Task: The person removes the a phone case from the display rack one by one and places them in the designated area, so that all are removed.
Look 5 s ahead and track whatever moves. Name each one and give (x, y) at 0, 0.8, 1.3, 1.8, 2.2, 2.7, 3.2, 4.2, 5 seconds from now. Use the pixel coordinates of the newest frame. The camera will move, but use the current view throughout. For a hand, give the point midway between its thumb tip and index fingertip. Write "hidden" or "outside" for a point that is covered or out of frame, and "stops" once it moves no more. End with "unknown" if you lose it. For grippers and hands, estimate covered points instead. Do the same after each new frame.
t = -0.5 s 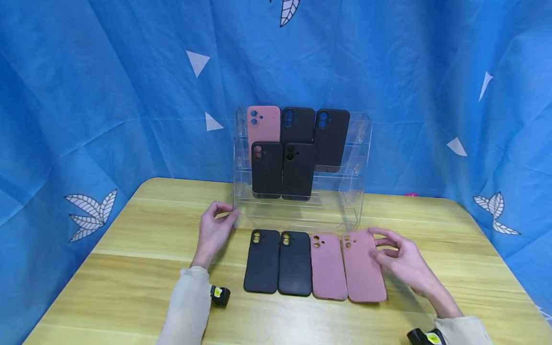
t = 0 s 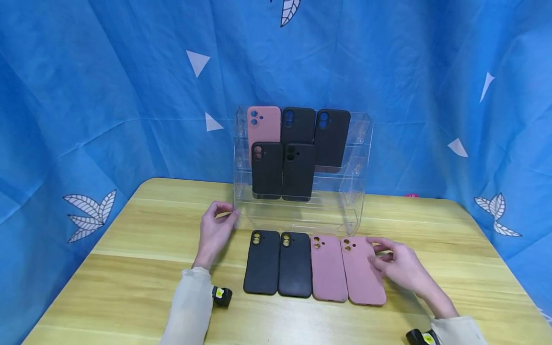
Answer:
right hand: (366, 249) (372, 240) (371, 224) (367, 211) (358, 199) (347, 184) (335, 170) (319, 154) (314, 161)

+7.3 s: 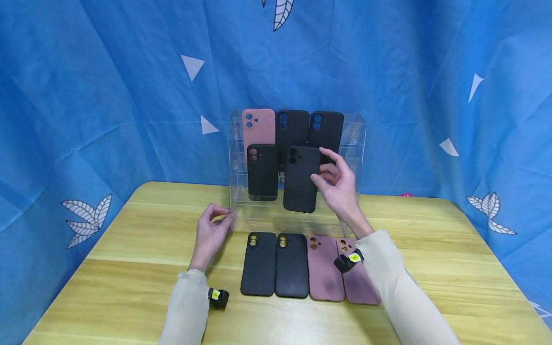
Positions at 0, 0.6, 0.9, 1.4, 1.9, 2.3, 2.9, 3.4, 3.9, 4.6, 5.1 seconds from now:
black phone case: (302, 179) (306, 190) (311, 195) (318, 202) (327, 208) (335, 214) (355, 224) (371, 232) (387, 245) (395, 262) (394, 268)
right hand: (318, 162) (322, 172) (327, 177) (333, 184) (342, 189) (350, 194) (368, 203) (382, 211) (396, 221) (401, 235) (399, 244)

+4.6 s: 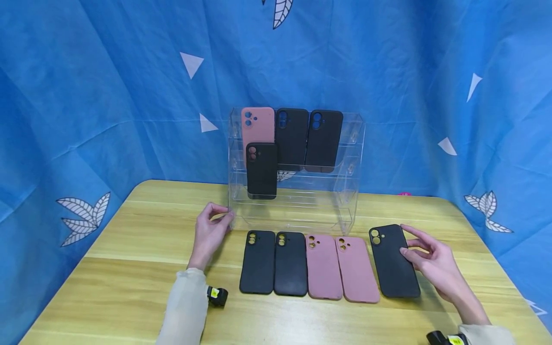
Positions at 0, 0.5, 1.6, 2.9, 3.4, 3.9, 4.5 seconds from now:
black phone case: (394, 261) (393, 267) (389, 272) stops
right hand: (400, 234) (398, 243) (393, 252) (372, 216) (357, 203) (337, 189) (313, 175)

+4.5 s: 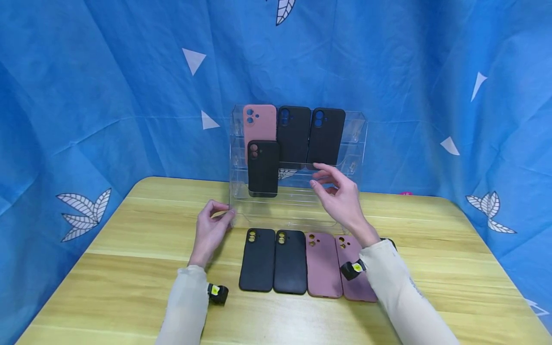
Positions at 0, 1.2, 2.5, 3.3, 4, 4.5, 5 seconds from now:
black phone case: (263, 169) (263, 169) (263, 170) (268, 169) (277, 183) (283, 190) (294, 196)
right hand: (314, 174) (281, 150) (278, 154) (284, 150) (293, 162) (298, 168) (308, 173)

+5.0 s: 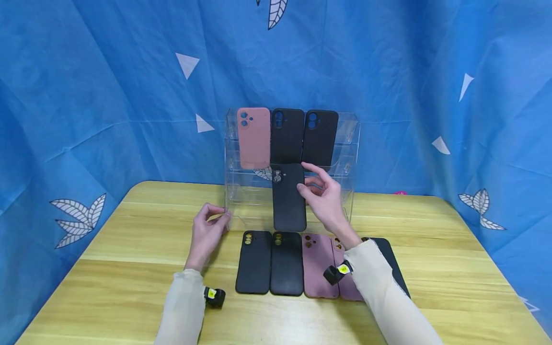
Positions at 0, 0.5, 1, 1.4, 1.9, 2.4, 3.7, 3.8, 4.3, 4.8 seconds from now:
black phone case: (289, 197) (301, 201) (318, 206) (331, 210) (344, 215) (360, 222) (403, 242) (406, 244) (421, 255) (420, 264)
right hand: (302, 174) (314, 178) (331, 182) (342, 186) (355, 190) (369, 198) (407, 216) (410, 218) (422, 226) (419, 235)

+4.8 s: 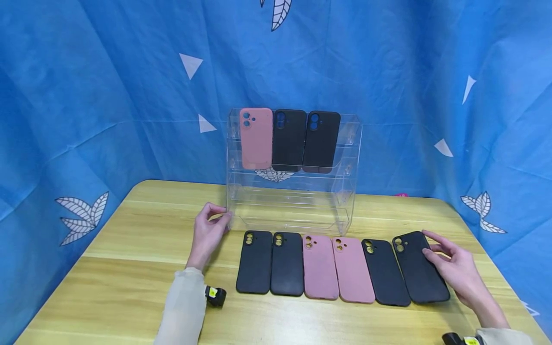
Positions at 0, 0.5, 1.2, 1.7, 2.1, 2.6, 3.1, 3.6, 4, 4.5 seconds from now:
black phone case: (421, 267) (420, 273) (414, 282) (414, 282) (414, 282) hidden hidden hidden hidden hidden
left hand: (232, 212) (232, 212) (232, 212) (232, 212) (232, 212) (232, 212) (226, 191) (231, 143) (241, 123) (248, 119)
right hand: (420, 238) (422, 247) (419, 234) (386, 187) (364, 161) (357, 152) stops

